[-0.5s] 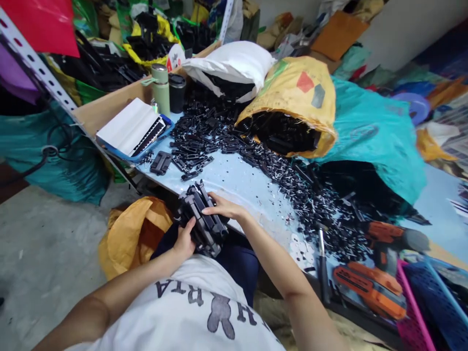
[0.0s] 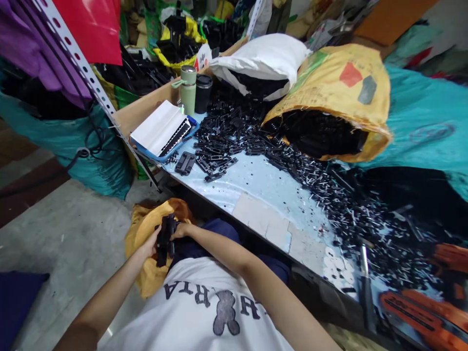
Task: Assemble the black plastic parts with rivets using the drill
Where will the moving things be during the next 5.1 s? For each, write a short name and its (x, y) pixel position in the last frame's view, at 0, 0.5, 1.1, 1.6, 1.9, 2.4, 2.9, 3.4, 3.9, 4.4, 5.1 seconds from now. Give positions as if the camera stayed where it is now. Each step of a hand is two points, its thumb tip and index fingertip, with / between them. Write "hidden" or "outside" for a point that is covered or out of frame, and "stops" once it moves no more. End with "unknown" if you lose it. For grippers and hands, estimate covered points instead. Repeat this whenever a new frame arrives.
wide black plastic bar: hidden hidden hidden hidden (277, 165) (277, 213) (290, 220) (301, 216) (279, 219) (267, 212) (265, 212)
short black plastic link arm: hidden hidden hidden hidden hidden (239, 159) (286, 204) (298, 205) hidden hidden (283, 224)
left hand: (162, 224)/(168, 230) (173, 202)/(169, 198) (251, 138)/(248, 128) (269, 136)/(262, 134) (268, 165)/(263, 162) (241, 165)/(237, 163) (286, 207)/(288, 203) (297, 206)/(303, 197) (277, 219)/(290, 218) (273, 216)/(281, 213) (287, 240)/(286, 221)
right hand: (165, 237)/(171, 234) (203, 232)/(198, 225) (288, 235)/(284, 229) (289, 234)/(284, 228) (304, 213)/(284, 211) (272, 219)/(273, 205) (301, 207)/(289, 200) (302, 215)/(304, 199) (338, 185)/(342, 179) (364, 186)/(369, 189) (295, 240)/(297, 239)

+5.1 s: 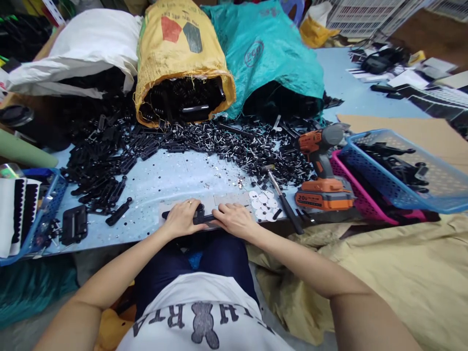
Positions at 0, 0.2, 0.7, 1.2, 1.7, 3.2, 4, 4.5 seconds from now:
wide black plastic bar: (180, 214) (178, 216) (198, 204) (198, 204) (198, 204) (197, 227) (181, 216) (179, 238)
short black plastic link arm: (200, 212) (198, 213) (189, 216) (189, 216) (189, 216) (209, 228) (185, 219) (189, 235)
long black plastic arm: (212, 218) (211, 217) (220, 212) (227, 212) (227, 212) (223, 230) (212, 209) (206, 238)
left hand: (208, 225)/(201, 206) (205, 223)/(199, 210) (192, 151)/(197, 146) (215, 154)/(218, 153) (174, 195)/(174, 195) (204, 225)/(195, 222) (178, 204)/(173, 209) (170, 236)/(166, 234)
right hand: (212, 221)/(217, 215) (211, 219)/(215, 214) (223, 214)/(227, 208) (229, 196)/(230, 192) (235, 163)/(234, 161) (222, 230)/(230, 221) (183, 226)/(186, 209) (208, 242)/(213, 229)

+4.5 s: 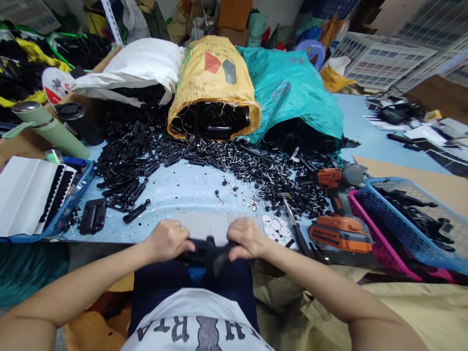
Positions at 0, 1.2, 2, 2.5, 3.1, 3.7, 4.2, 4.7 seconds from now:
wide black plastic bar: (196, 248) (193, 193) stops
long black plastic arm: (224, 253) (193, 186) stops
short black plastic link arm: hidden hidden (167, 219) (164, 230) (190, 224) (194, 220) (194, 219) (196, 216)
wide black plastic bar: hidden hidden hidden hidden hidden hidden (217, 138) (230, 213)
left hand: (194, 244)/(185, 242) (165, 184)/(162, 179) (169, 223)/(166, 217) (171, 235)/(166, 226) (193, 227)/(190, 220) (191, 223)/(192, 215) (191, 223)/(193, 215) (196, 220)/(198, 213)
right hand: (231, 258)/(231, 246) (205, 140)/(209, 137) (203, 176)/(203, 173) (185, 191)/(188, 188) (196, 148)/(207, 146) (204, 140)/(209, 139) (221, 151)/(222, 144) (227, 205)/(233, 193)

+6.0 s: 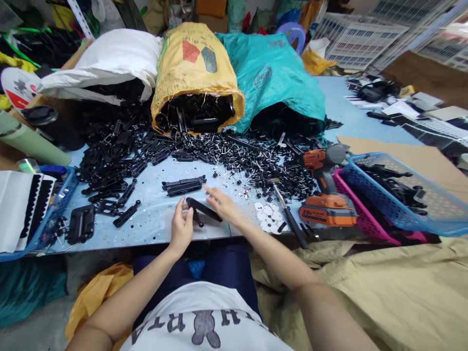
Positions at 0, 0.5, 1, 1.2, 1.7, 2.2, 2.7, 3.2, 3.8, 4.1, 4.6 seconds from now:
wide black plastic bar: (184, 189) (184, 189) (184, 189) (184, 189) (184, 189) (184, 189) (184, 189) (184, 189) (184, 189) (184, 189) (186, 179)
short black plastic link arm: (196, 215) (198, 224) (203, 216) (202, 217) (207, 217) (190, 224) (190, 224) (189, 225) (212, 245) (210, 275) hidden
wide black plastic bar: (205, 209) (197, 212) (186, 217) (183, 219) (188, 217) (199, 214) (192, 215) (195, 216) (200, 250) (212, 285) (186, 193)
long black plastic arm: hidden hidden (217, 225) (215, 227) (220, 220) (229, 216) (227, 216) (231, 216) (227, 249) (223, 286) (187, 188)
left hand: (190, 212)/(184, 197) (197, 215)/(207, 206) (210, 227)/(208, 212) (211, 236)/(206, 215) (217, 224)/(212, 209) (202, 185)/(207, 183) (166, 217)/(175, 217) (176, 219)/(182, 215) (206, 236)/(198, 238) (188, 278)/(211, 258) (198, 198)/(198, 183)
right hand: (210, 195)/(206, 182) (242, 142)/(242, 138) (218, 232)/(222, 226) (216, 231)/(220, 225) (220, 226)/(224, 220) (234, 190)/(231, 187) (215, 214)/(215, 217) (218, 225)/(211, 216) (232, 252)/(235, 239) (220, 251)/(202, 238) (183, 139)/(184, 135)

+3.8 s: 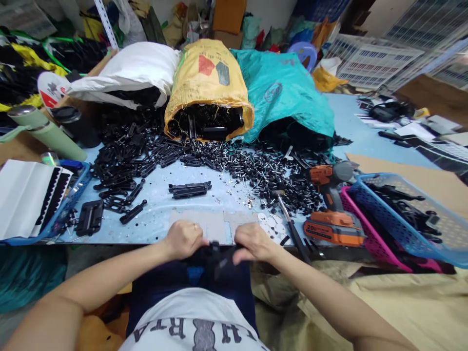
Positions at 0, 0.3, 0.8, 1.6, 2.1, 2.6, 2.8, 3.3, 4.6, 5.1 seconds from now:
wide black plastic bar: (189, 193) (189, 193) (192, 182) (192, 178) stops
long black plastic arm: (189, 186) (189, 186) (190, 178) (193, 172) stops
short black plastic link arm: (214, 250) (210, 278) hidden hidden hidden hidden hidden hidden hidden hidden
wide black plastic bar: (201, 253) (212, 287) (191, 195) stops
long black plastic arm: (227, 254) (223, 289) (192, 191) (190, 187) stops
wide black plastic bar: hidden hidden hidden (203, 153) (227, 221) (219, 216) (214, 219) (214, 214) (201, 221) (201, 221)
short black plastic link arm: hidden hidden hidden hidden (155, 182) (201, 210) (201, 211) (204, 208) (188, 231) (188, 231)
teal woven sack: (284, 96) (284, 96) (284, 96) (284, 96) (284, 96) (284, 96) (284, 96) (284, 96) (289, 95) (280, 83)
left hand: (209, 239)/(201, 240) (191, 275)/(213, 259) (203, 202)/(204, 187) (149, 170)/(147, 169) (151, 189)/(150, 185) (198, 216)/(204, 204) (200, 214)/(204, 201) (204, 212)/(209, 198) (178, 228)/(178, 216) (180, 226)/(180, 217)
right hand: (233, 257)/(237, 245) (222, 254)/(205, 240) (193, 144)/(194, 140) (195, 168)/(197, 154) (232, 227)/(234, 212) (216, 213)/(211, 201) (211, 214)/(206, 199) (211, 219)/(211, 199) (316, 119)/(325, 112) (324, 73)/(333, 77)

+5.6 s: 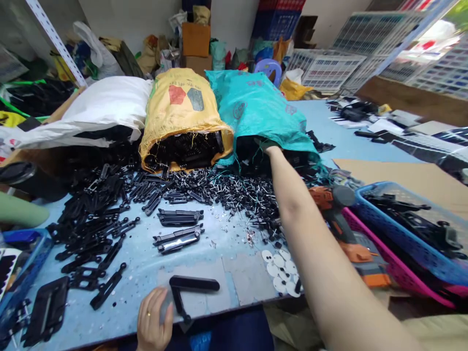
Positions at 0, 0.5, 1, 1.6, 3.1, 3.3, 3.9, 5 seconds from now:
wide black plastic bar: (195, 285) (194, 286) (192, 276) (182, 288) (188, 287) (204, 280) (198, 280) (197, 277)
short black plastic link arm: (179, 305) (179, 309) (192, 296) (206, 283) (211, 288) (191, 306) (191, 306) hidden
long black plastic arm: hidden hidden (241, 262) (228, 297) (231, 292) (236, 287) (236, 287) (231, 290)
left hand: (167, 302)/(169, 290) (173, 300)/(174, 287) (197, 288)/(202, 277) (219, 318)/(209, 278) (224, 323)/(213, 286) (223, 250)/(225, 234) (167, 288)/(172, 286) (225, 320)/(218, 291)
right hand: (258, 137)/(268, 135) (243, 174)/(243, 172) (255, 274)/(251, 252) (233, 309)/(235, 292) (242, 309)/(243, 287) (239, 269)/(239, 257) (234, 270)/(229, 266) (229, 306)/(218, 284)

